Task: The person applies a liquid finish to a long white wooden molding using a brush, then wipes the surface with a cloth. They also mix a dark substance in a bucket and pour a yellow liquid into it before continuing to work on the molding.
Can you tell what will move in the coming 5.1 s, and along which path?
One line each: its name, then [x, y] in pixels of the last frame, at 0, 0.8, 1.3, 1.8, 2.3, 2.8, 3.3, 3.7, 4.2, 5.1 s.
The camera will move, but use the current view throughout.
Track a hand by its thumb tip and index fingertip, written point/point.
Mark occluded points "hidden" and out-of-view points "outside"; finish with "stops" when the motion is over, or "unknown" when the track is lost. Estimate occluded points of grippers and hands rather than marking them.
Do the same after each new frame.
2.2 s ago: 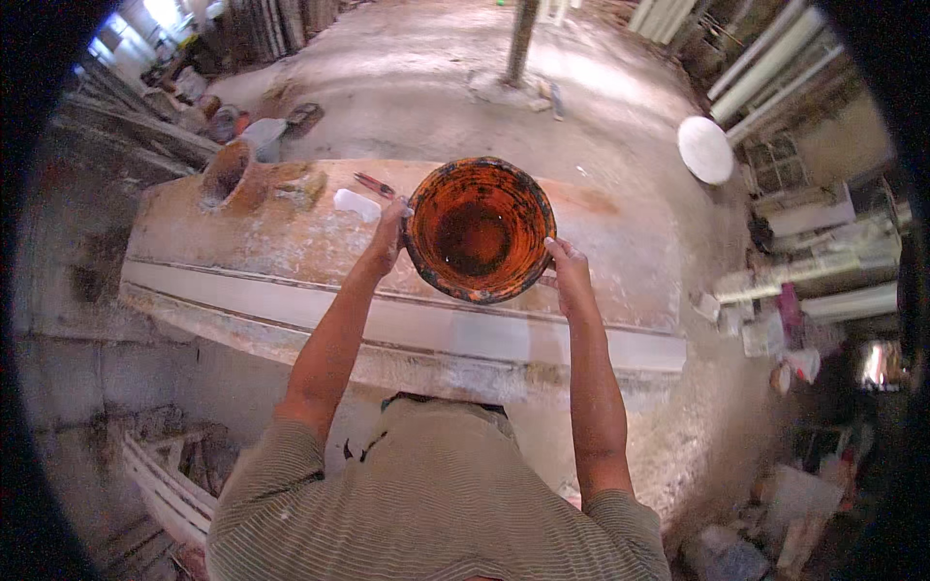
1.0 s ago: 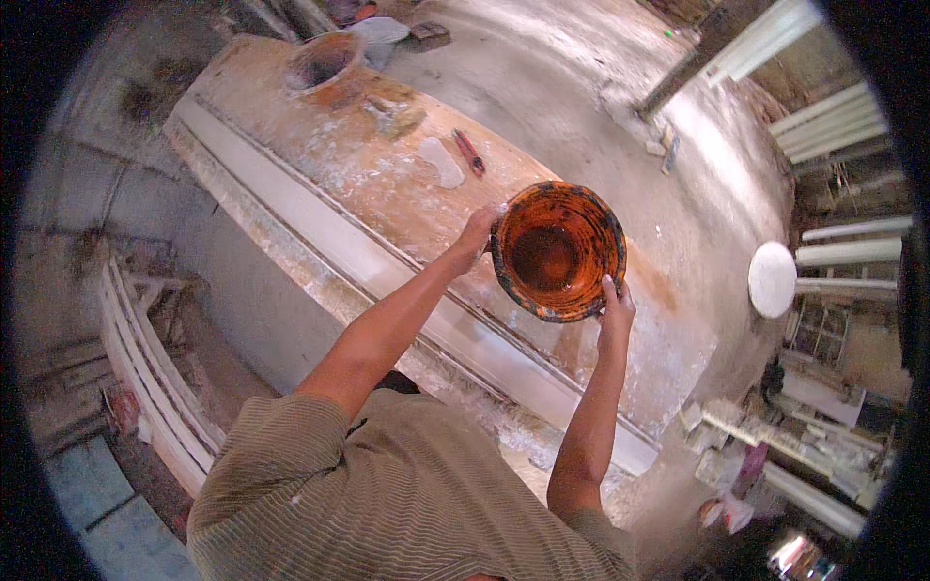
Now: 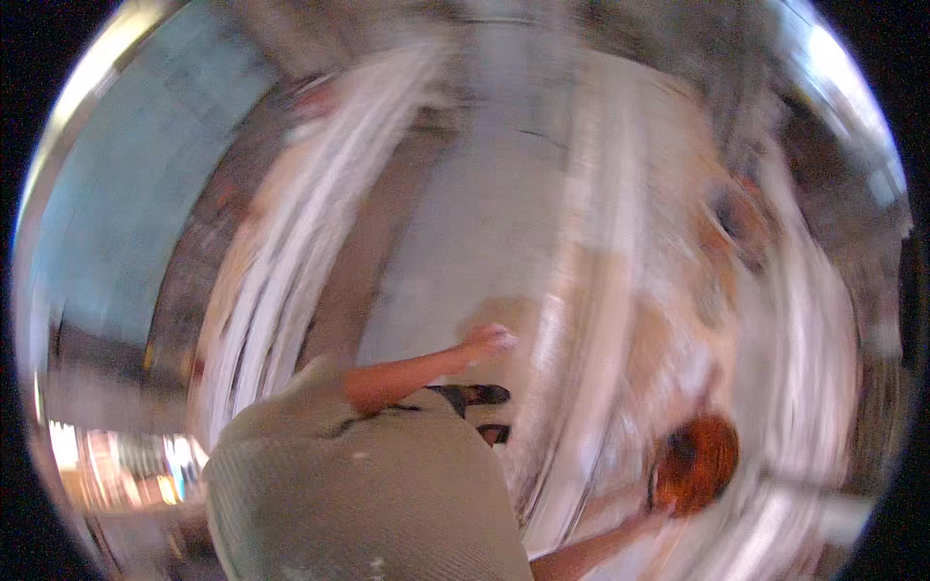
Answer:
thin dark metal strip: hidden [234, 274] [234, 274] [234, 274] [241, 276] [242, 249] [290, 153] [324, 84] hidden hidden
paintbrush with yellow bristles: hidden [238, 299] [238, 299] [238, 299] [238, 299] [238, 299] [238, 299] [238, 299] [238, 299] [226, 343]
small gray putty knife: hidden [261, 263] [261, 263] [261, 263] [261, 263] [261, 263] [261, 263] [261, 263] [261, 263] [247, 306]
left hand: [507, 344]/[510, 342] [248, 300]/[242, 297] [251, 324]/[246, 316] [257, 320]/[250, 315] [248, 290]/[244, 290] [248, 259]/[248, 260] [270, 271]/[268, 272] [268, 305]/[267, 311] [271, 281]/[267, 283] [231, 336]/[224, 342]
right hand: [666, 501]/[670, 492] [602, 323]/[614, 324] [404, 195]/[414, 194] [347, 194]/[352, 190] [318, 220]/[315, 216] [272, 228]/[272, 221] [301, 147]/[302, 149] [332, 84]/[332, 80] [273, 194]/[266, 197] [259, 299]/[251, 298]

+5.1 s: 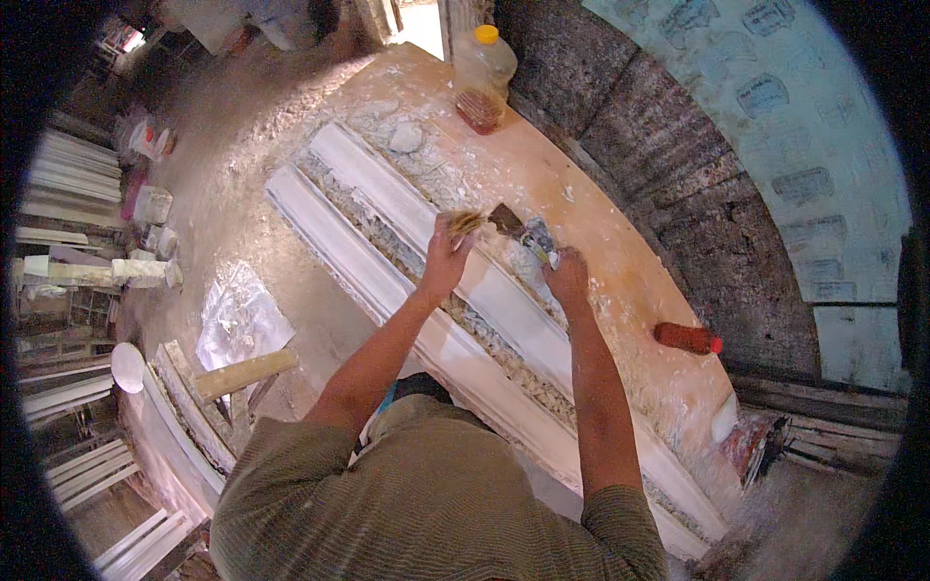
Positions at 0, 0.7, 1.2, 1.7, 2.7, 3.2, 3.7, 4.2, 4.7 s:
paintbrush with yellow bristles: [459, 229] [458, 293] [428, 322] [340, 475] [309, 580] stops
wide scraper with yellow handle: [520, 234] [580, 262] [584, 243] [563, 258] [282, 560] [277, 557] stops
small gray putty knife: [543, 245] [629, 289] [601, 255] [576, 274] [281, 556] [274, 550] [318, 570] outside outside
left hand: [475, 238]/[470, 219] [464, 302]/[457, 285] [443, 337]/[432, 314] [362, 468]/[346, 463] [321, 572]/[314, 577] [333, 568]/[335, 580] [357, 570]/[353, 579] outside outside
right hand: [548, 268]/[560, 250] [604, 287]/[605, 293] [597, 269]/[613, 252] [560, 280]/[570, 267] [277, 544]/[275, 545] [280, 545]/[272, 543] [316, 562]/[312, 562] [316, 580]/[310, 580] outside/[296, 578]

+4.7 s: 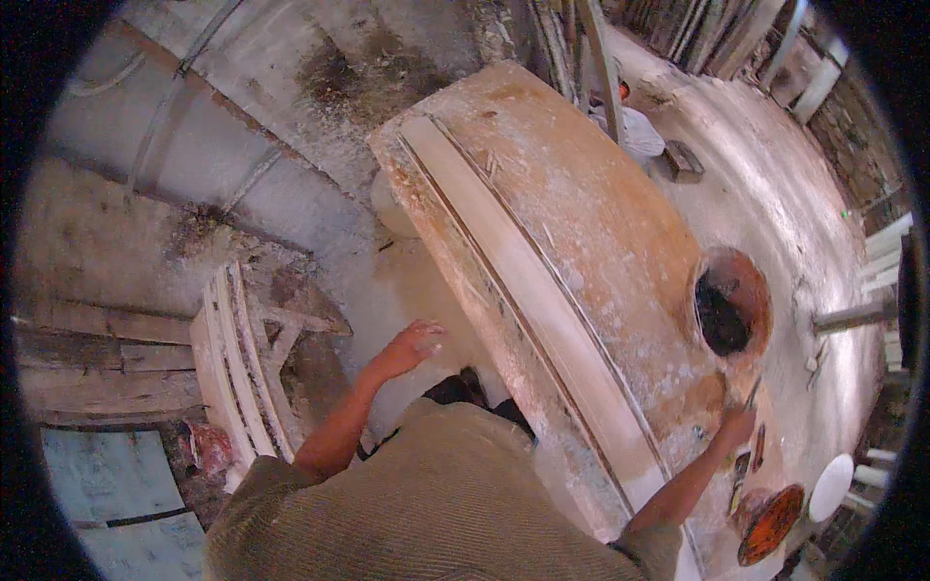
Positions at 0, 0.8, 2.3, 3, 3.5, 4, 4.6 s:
long white molding: [559, 327] [559, 327] [585, 373] [614, 410] [581, 397] [583, 389] [602, 381]
small gray putty knife: [751, 397] [589, 206] [588, 217] stops
worn brush with red-tipped handle: [738, 404] [594, 217] [599, 239] stops
left hand: [437, 349]/[441, 334] [414, 133]/[412, 140] [458, 194]/[465, 197] [494, 210]/[495, 209] [480, 218]/[476, 212] [492, 203]/[488, 207] [524, 225]/[501, 204]
right hand: [741, 404]/[749, 409] [589, 222]/[608, 200] [543, 311]/[540, 306] [678, 560]/[670, 557] [689, 560]/[683, 560] [691, 540]/[679, 547] [706, 509]/[700, 518]

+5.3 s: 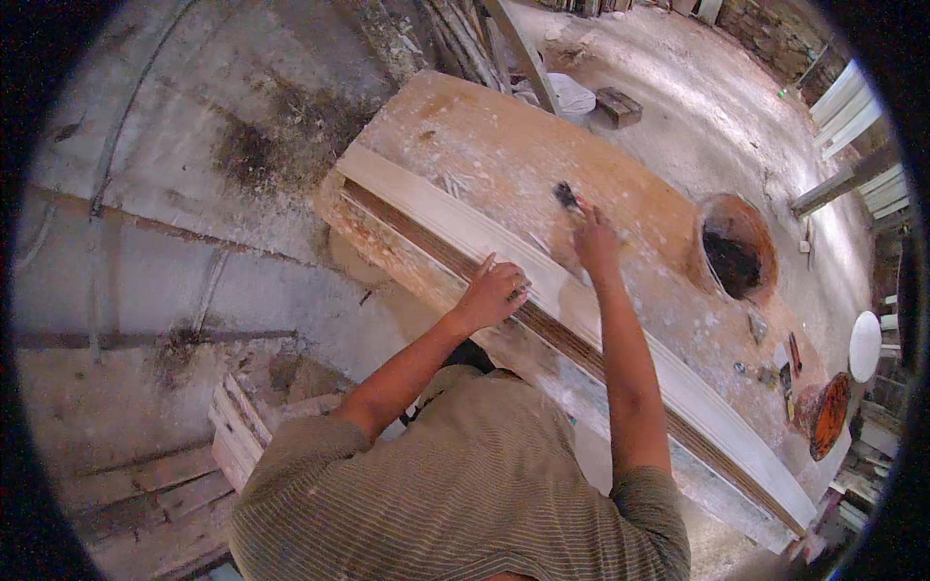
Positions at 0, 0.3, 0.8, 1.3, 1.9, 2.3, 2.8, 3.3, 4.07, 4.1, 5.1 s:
small gray putty knife: [573, 202] [581, 229] [435, 134] [473, 182] [518, 244] [621, 319] [692, 380] [771, 464] [794, 492] [798, 496] [808, 524]
worn brush with red-tipped handle: [599, 228] [605, 248] [412, 192] [354, 202] [482, 139] stops
left hand: [524, 296]/[526, 284] [466, 253]/[469, 240] [410, 178]/[430, 183] [349, 202]/[355, 201] [478, 140]/[470, 135] [577, 318]/[595, 282] [653, 368]/[668, 340] [729, 437]/[745, 412] [731, 452]/[749, 429] [731, 452]/[750, 430] [820, 518]/[823, 510]
right hand: [576, 232]/[585, 210] [580, 244]/[581, 216] [420, 161]/[426, 140] [391, 182]/[398, 183] [518, 264]/[527, 263] [621, 339]/[622, 338] [690, 403]/[692, 395] [764, 475]/[765, 474] [788, 508]/[791, 499] [792, 511]/[795, 503] [800, 526]/[805, 526]

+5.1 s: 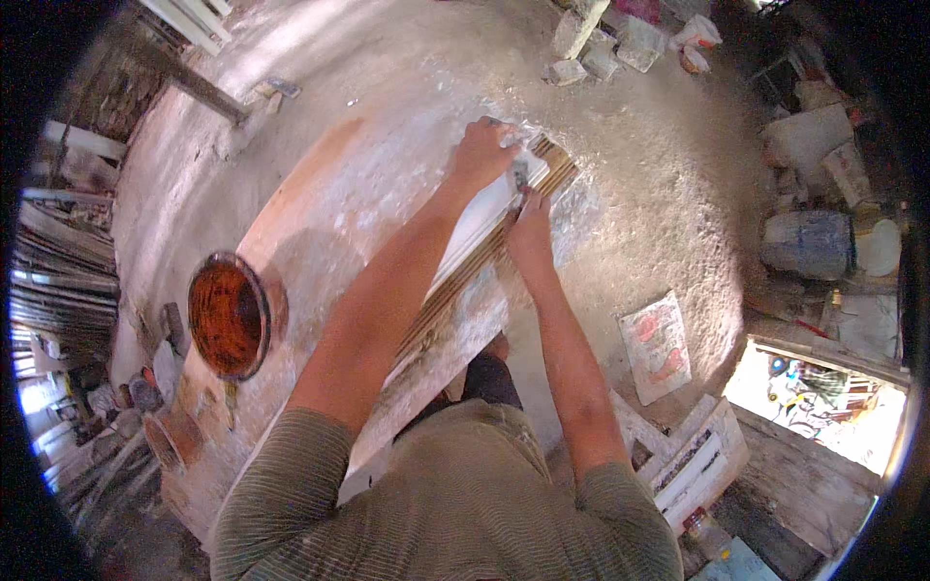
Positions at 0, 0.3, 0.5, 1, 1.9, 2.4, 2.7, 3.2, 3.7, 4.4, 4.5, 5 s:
small gray putty knife: [520, 182] [517, 181] [515, 178] [521, 181] [425, 300] [316, 399] [281, 436] [244, 490] [233, 516] [222, 542] [223, 541] [228, 496]
left hand: [517, 142]/[508, 131] [522, 144]/[514, 134] [530, 145]/[527, 139] [539, 144]/[536, 128] [331, 415]/[314, 407] [277, 470]/[263, 465] [257, 497]/[247, 497] [243, 531]/[231, 528] [221, 540]/[218, 535] [203, 548]/[204, 540] [201, 545]/[203, 537] [222, 536]/[214, 531]
right hand: [514, 209]/[526, 186] [519, 205]/[528, 184] [521, 196]/[529, 175] [531, 198]/[541, 178] [427, 308]/[418, 303] [310, 433]/[305, 422] [277, 473]/[273, 462] [238, 519]/[235, 512] [225, 537]/[222, 531] [219, 557]/[216, 553] [221, 557]/[217, 552] [228, 525]/[220, 519]

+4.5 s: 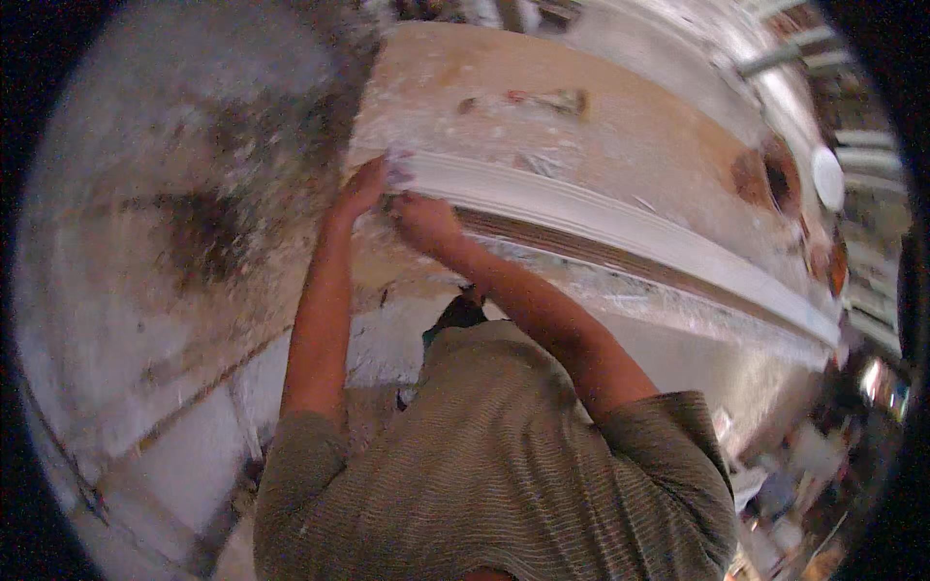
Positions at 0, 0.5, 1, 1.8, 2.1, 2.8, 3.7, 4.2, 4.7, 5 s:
long white molding: [654, 232] [654, 232] [654, 232] [679, 246] [679, 261] [675, 267] [673, 324] [737, 282] [834, 266] [854, 279]
small gray putty knife: [395, 203] [650, 216] [737, 204] [737, 204] [737, 204] [737, 204] [737, 204] hidden hidden hidden
left hand: [395, 161]/[408, 157] [587, 228]/[596, 209] [716, 279]/[730, 253] [748, 281]/[753, 253] [752, 296]/[763, 279] [726, 297]/[725, 277] [767, 349]/[771, 348] [855, 375]/[856, 369] [880, 389]/[880, 383] [881, 374]/[879, 374]
right hand: [400, 222]/[401, 208] [671, 250]/[672, 233] [759, 255]/[768, 242] [788, 293]/[789, 276] [791, 304]/[792, 297] [802, 321]/[802, 318] [793, 376]/[793, 372] [804, 388]/[807, 381] [825, 402]/[828, 397] [832, 395]/[832, 393]

